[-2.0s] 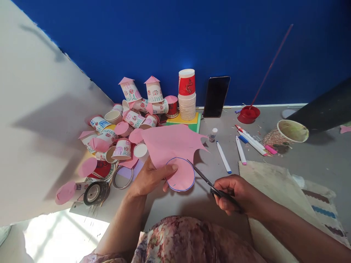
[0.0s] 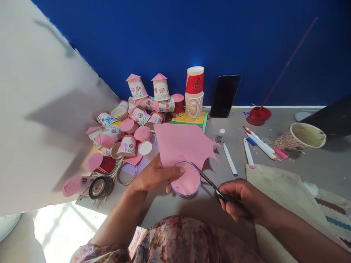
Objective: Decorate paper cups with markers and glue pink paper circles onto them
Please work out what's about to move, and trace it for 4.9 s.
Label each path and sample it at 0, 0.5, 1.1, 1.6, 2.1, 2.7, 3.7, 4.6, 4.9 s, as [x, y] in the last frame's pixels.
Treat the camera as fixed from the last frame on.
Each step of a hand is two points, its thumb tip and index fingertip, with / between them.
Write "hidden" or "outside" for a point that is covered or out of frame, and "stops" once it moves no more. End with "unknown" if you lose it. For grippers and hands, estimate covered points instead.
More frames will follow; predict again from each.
pink paper circle: [185, 179] [186, 180] [184, 182] [183, 184] [183, 185] [182, 187] [183, 183] [187, 167] [188, 167]
pink paper sheet: [184, 143] [184, 143] [184, 143] [186, 144] [187, 145] [189, 147] [195, 150] [200, 144] [206, 142]
left hand: [187, 172]/[180, 181] [188, 172]/[186, 177] [186, 174]/[185, 177] [187, 177]/[186, 177] [187, 179]/[186, 178] [189, 184]/[189, 180] [191, 178]/[187, 177] [194, 159]/[193, 166] [197, 160]/[194, 168]

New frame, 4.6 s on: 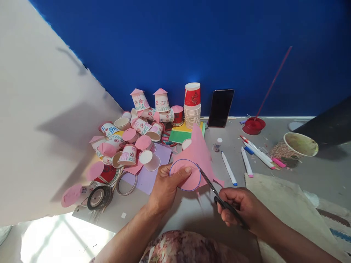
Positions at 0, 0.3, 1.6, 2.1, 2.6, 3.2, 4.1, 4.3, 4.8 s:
pink paper circle: [186, 175] [187, 176] [190, 175] [190, 175] [189, 175] [190, 176] [189, 179] [189, 178] [189, 182]
pink paper sheet: [199, 153] [204, 151] [206, 151] [207, 150] [208, 150] [210, 153] [213, 158] [214, 158] [213, 162]
left hand: [193, 167]/[193, 174] [195, 169]/[194, 177] [197, 167]/[197, 178] [196, 168]/[194, 176] [193, 164]/[192, 176] [197, 164]/[191, 182] [199, 169]/[195, 182] [198, 169]/[195, 181] [199, 171]/[194, 184]

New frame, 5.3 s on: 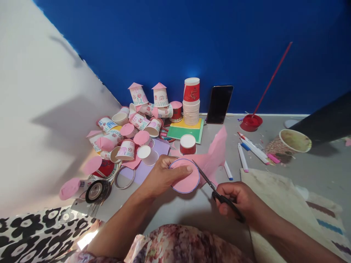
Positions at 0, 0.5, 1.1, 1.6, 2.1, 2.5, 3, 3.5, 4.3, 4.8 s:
pink paper circle: [185, 177] [183, 179] [182, 178] [183, 178] [181, 179] [181, 181] [182, 181] [183, 181] [180, 184] [179, 184]
pink paper sheet: [212, 159] [209, 162] [208, 164] [209, 163] [209, 165] [208, 167] [209, 166] [210, 167] [207, 168] [206, 168]
left hand: [194, 168]/[187, 179] [194, 171]/[182, 184] [192, 166]/[182, 180] [192, 165]/[184, 180] [193, 167]/[180, 181] [194, 171]/[182, 184] [195, 171]/[185, 184] [197, 172]/[186, 183] [195, 177]/[173, 181] [195, 180]/[173, 182]
right hand: [211, 211]/[223, 211] [216, 211]/[218, 213] [218, 212]/[221, 214] [215, 211]/[220, 213] [209, 211]/[224, 212] [211, 214]/[221, 213] [220, 211]/[220, 214] [217, 215]/[221, 215] [214, 216]/[220, 217] [219, 217]/[222, 218]

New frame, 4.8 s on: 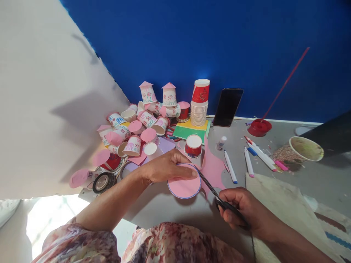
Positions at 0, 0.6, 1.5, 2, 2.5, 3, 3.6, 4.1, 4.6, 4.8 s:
black-handled scissors: [217, 197] [215, 198] [215, 199] [215, 200] [217, 201] [230, 181] [239, 172] [241, 171] [239, 164] [231, 162]
pink paper circle: [184, 181] [181, 186] [181, 187] [180, 188] [181, 189] [196, 185] [214, 185] [214, 172] [209, 163] [203, 158]
pink paper sheet: [212, 168] [208, 171] [210, 173] [211, 175] [213, 173] [213, 161] [217, 143] stops
left hand: [200, 178]/[179, 178] [203, 189]/[181, 185] [199, 190]/[181, 187] [202, 198]/[182, 189] [203, 202]/[184, 191] [206, 188]/[204, 183] [213, 173]/[197, 186] [213, 169]/[199, 183] [208, 160]/[204, 172] [202, 155]/[201, 161]
right hand: [222, 217]/[224, 219] [216, 220]/[226, 221] [214, 219]/[226, 221] [212, 221]/[228, 220] [213, 219]/[229, 221] [234, 202]/[221, 197] [221, 185]/[226, 182] [223, 180]/[228, 179] [224, 173]/[225, 170] [223, 171]/[225, 171]

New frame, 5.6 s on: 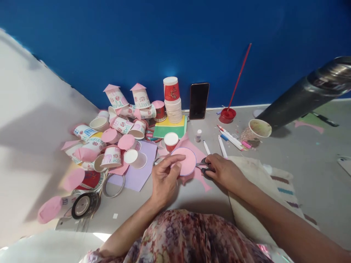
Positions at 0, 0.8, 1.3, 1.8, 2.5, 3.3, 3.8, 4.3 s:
pink paper circle: [183, 161] [186, 159] [194, 166] [194, 168] [195, 170] [197, 172] [198, 174] [196, 171]
left hand: [180, 163]/[183, 159] [185, 160]/[189, 166] [194, 167]/[188, 158] [196, 168]/[190, 166] [197, 169]/[191, 169] [200, 173]/[195, 171] [202, 175]/[196, 175] [199, 172]/[192, 171]
right hand: [208, 170]/[206, 166] [204, 172]/[202, 172] [200, 169]/[204, 175] [201, 169]/[207, 175] [201, 170]/[207, 180] [199, 176]/[208, 183] [196, 179]/[202, 185] [197, 177]/[206, 181]

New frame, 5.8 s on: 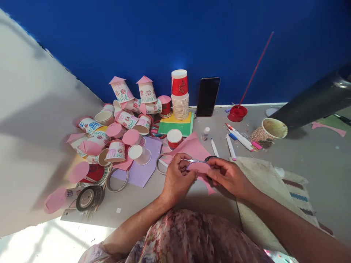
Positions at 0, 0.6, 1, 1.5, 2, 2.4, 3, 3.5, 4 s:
black-handled scissors: [204, 161] [204, 161] [204, 161] [204, 161] [204, 161] [208, 161] [203, 161] [202, 172] [199, 176]
pink paper circle: [199, 168] [203, 170] [202, 175] [200, 177] [203, 169] [195, 159] [164, 146] [172, 149] [179, 152]
left hand: [196, 171]/[190, 161] [200, 170]/[196, 161] [200, 172]/[200, 176] [197, 178]/[199, 179] [198, 166]/[196, 176] [189, 158]/[188, 169] [158, 147]/[161, 153] [165, 151]/[161, 142] [169, 155]/[168, 145]
right hand: [204, 169]/[206, 172] [208, 171]/[206, 165] [211, 172]/[204, 170] [210, 175]/[206, 176] [208, 167]/[208, 165] [208, 169]/[207, 160] [208, 167]/[206, 166] [201, 191]/[206, 187] [198, 191]/[208, 191]

